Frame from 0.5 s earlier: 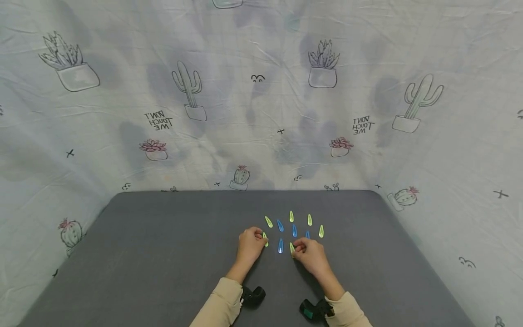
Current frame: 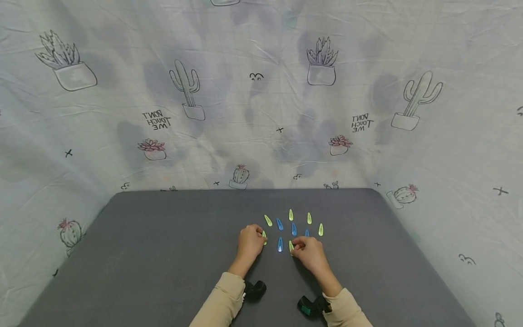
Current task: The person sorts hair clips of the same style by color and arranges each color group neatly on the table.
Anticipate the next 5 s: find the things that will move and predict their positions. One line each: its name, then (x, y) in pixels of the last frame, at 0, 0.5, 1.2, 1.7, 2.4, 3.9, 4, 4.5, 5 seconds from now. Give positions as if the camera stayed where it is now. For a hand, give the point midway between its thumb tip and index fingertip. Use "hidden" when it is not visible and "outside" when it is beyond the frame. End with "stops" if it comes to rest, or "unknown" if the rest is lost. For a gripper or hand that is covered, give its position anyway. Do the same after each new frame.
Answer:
green snap hair clip: (265, 238) (264, 238) (251, 235) (238, 231) (228, 228) stops
green snap hair clip: (291, 248) (291, 247) (291, 247) (291, 247) (291, 246) (283, 241) (279, 239) (256, 231) (238, 227)
left hand: (262, 237) (261, 236) (248, 235) (235, 231) (224, 226) stops
right hand: (289, 251) (289, 250) (290, 250) (290, 249) (290, 250) (282, 242) (278, 241) (255, 232) (236, 227)

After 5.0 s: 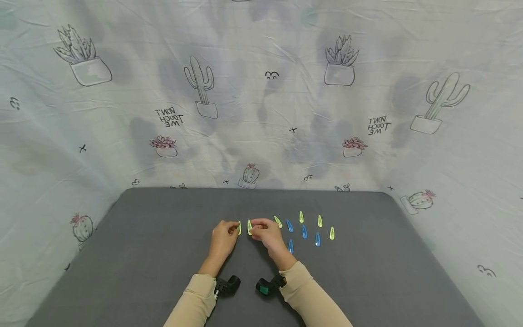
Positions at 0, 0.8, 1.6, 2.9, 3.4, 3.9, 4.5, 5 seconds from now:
right hand: (247, 228) (242, 227) (241, 229) (274, 219) (300, 220) (315, 219) (333, 221) (333, 227)

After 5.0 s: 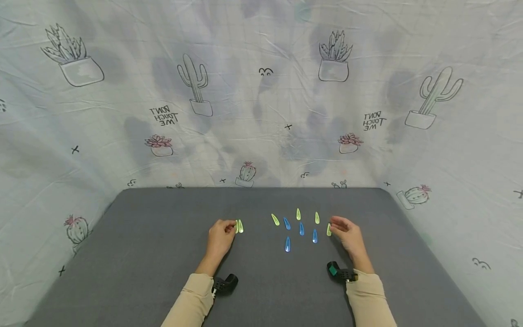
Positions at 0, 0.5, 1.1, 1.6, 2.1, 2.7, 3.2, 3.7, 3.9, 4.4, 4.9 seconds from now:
green snap hair clip: (328, 230) (329, 229) (329, 229) (330, 228) (332, 226) (329, 224) (317, 220) (286, 226) (276, 225) (254, 224) (244, 225)
right hand: (330, 224) (329, 226) (329, 228) (331, 227) (331, 224) (330, 222) (317, 218) (284, 223) (274, 223) (251, 221) (241, 222)

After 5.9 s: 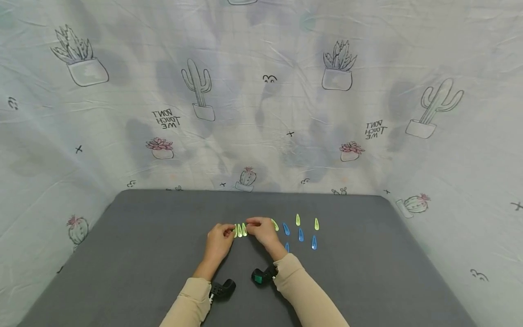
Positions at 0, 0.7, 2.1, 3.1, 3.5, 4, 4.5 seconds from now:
right hand: (243, 226) (258, 219) (314, 217) stops

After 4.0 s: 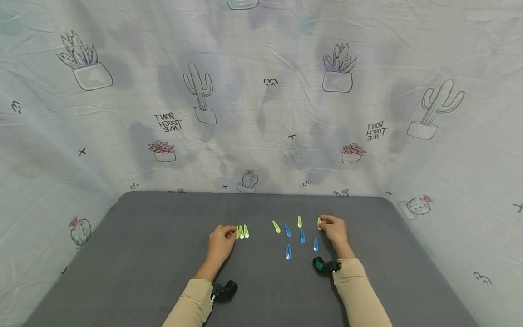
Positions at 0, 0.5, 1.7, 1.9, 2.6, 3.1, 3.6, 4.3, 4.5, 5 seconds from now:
green snap hair clip: (320, 224) (319, 223) (294, 221) (286, 222) (260, 226) (251, 230) stops
right hand: (319, 223) (318, 221) (293, 219) (284, 221) (258, 225) (249, 228) stops

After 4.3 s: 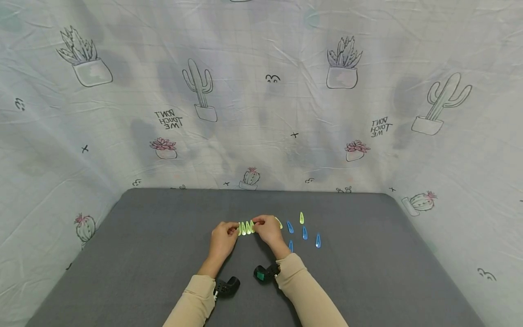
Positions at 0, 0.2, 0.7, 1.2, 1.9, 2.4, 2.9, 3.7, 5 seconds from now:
right hand: (250, 226) (251, 226) (252, 224) (266, 220) (294, 212) (303, 214) stops

